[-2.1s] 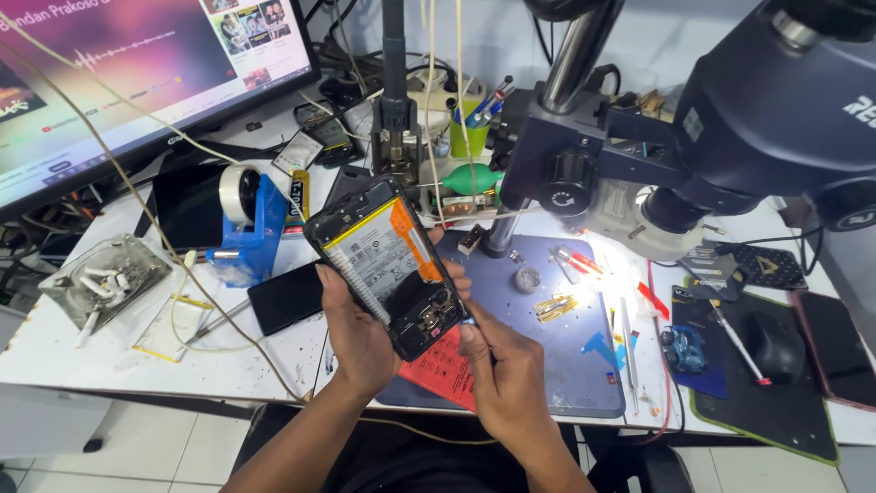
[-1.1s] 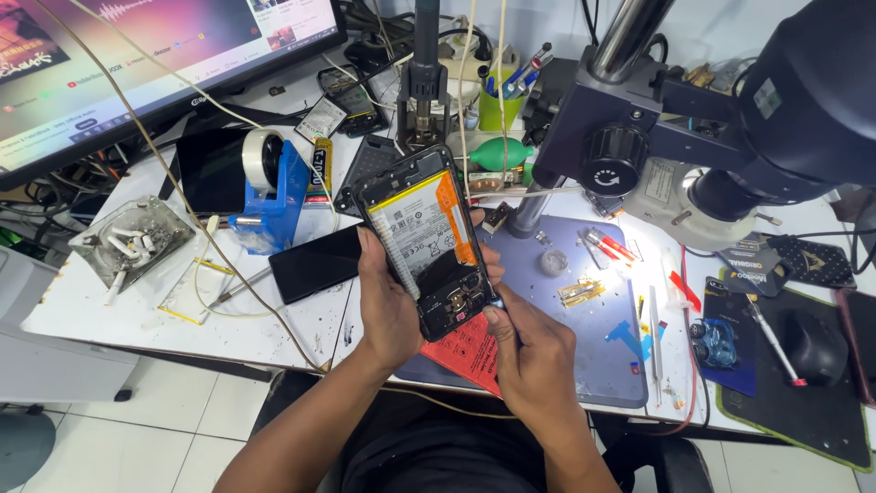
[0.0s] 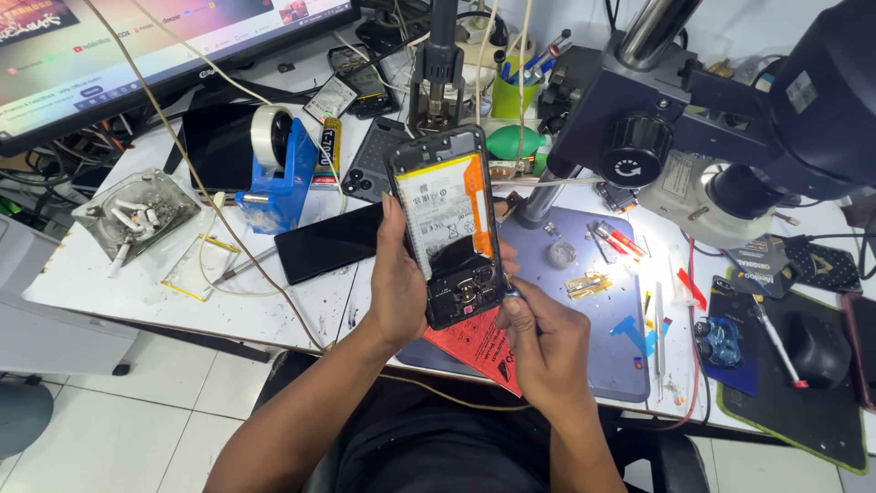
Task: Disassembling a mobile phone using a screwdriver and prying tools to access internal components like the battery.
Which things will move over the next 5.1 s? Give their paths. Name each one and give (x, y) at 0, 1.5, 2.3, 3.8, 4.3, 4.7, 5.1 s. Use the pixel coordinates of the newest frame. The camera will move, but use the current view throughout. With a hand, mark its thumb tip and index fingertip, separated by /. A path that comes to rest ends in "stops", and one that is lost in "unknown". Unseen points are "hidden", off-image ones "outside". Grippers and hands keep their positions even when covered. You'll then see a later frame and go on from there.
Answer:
opened phone with exposed battery: (446, 226) (446, 226) (474, 325) (478, 315) (489, 312) (491, 315) (465, 353)
blue corded electric screwdriver: (515, 300) (514, 299) (584, 369) (463, 384) (593, 362) (578, 358) (556, 337)
left hand: (385, 197)/(498, 210) (383, 197)/(496, 208) (483, 335)/(487, 300) (502, 367)/(473, 396) (521, 338)/(497, 274) (515, 345)/(498, 289) (512, 309)/(499, 295)
right hand: (517, 299)/(491, 290) (515, 298)/(489, 290) (610, 334)/(585, 292) (628, 331)/(678, 272) (597, 339)/(561, 332) (585, 314)/(553, 300) (546, 336)/(536, 303)

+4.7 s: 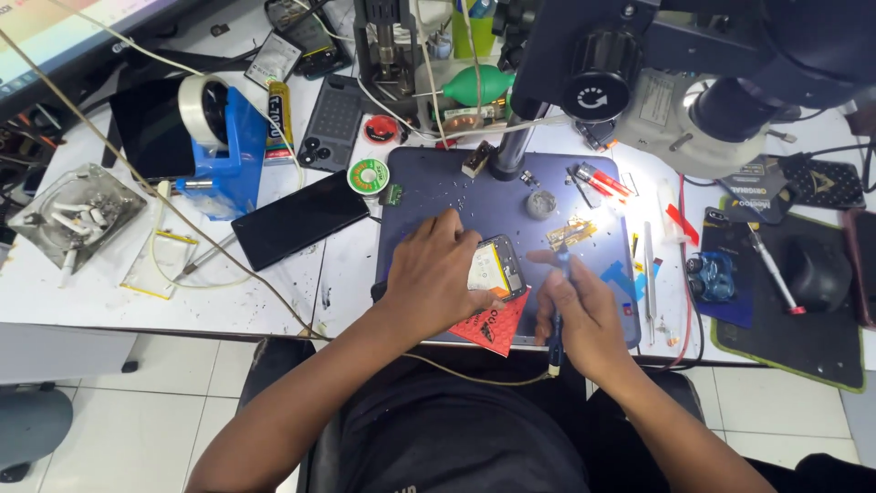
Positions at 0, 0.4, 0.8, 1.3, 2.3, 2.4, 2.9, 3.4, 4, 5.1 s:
opened phone with exposed battery: (468, 277) (440, 321) (443, 323) (442, 324) (439, 330) (437, 332) stops
blue corded electric screwdriver: (558, 312) (534, 293) (508, 293) (502, 289) (490, 288) (487, 289) (485, 292) (507, 300) stops
left hand: (495, 306)/(472, 249) (481, 271)/(471, 255) (475, 284)/(475, 274) (475, 287)/(475, 276) (466, 303)/(471, 290) (465, 310)/(470, 294) (461, 313)/(465, 295) (461, 311)/(463, 293) (460, 312)/(464, 296) (460, 311)/(467, 288)
right hand: (562, 267)/(530, 255) (523, 294)/(512, 259) (508, 298)/(501, 270) (500, 295)/(492, 261) (490, 297)/(482, 258) (488, 299)/(479, 259) (480, 304)/(474, 263) stops

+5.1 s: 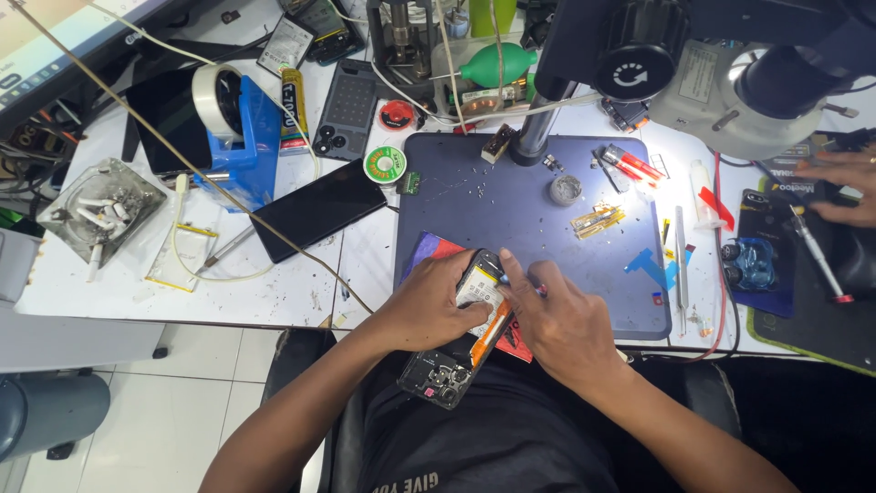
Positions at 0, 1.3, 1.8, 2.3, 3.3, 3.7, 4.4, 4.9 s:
opened phone with exposed battery: (456, 329) (460, 333) (461, 332) (470, 341) (468, 255) (492, 277) (468, 275) (468, 275)
blue corded electric screwdriver: (537, 290) (539, 291) (542, 287) (590, 310) (603, 317) (607, 318) (523, 336) hidden
left hand: (484, 303)/(489, 279) (486, 306)/(483, 296) (486, 307)/(487, 292) (490, 316)/(513, 252) (473, 263)/(458, 273) (479, 276)/(456, 263) (579, 266)/(580, 298) (588, 345)/(563, 363)
right hand: (504, 289)/(498, 253) (504, 285)/(506, 252) (502, 290)/(503, 254) (527, 293)/(528, 292) (634, 244)/(587, 239) (599, 264)/(561, 263) (603, 290)/(613, 291) (619, 323)/(615, 332)

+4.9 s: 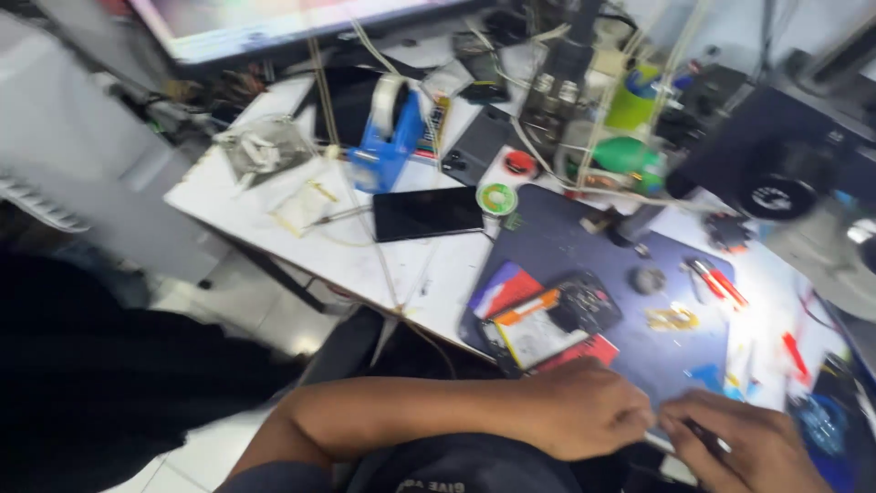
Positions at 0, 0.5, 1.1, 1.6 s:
opened phone with exposed battery: (550, 323) (550, 323) (576, 323) (567, 333)
blue corded electric screwdriver: hidden hidden (703, 397) (661, 399)
left hand: (656, 428)/(621, 436) (664, 381)/(633, 403) (598, 337)/(568, 298) (589, 353)/(565, 294)
right hand: (683, 426)/(675, 435) (723, 371)/(767, 357) (691, 374)/(657, 370) (657, 364)/(643, 331)

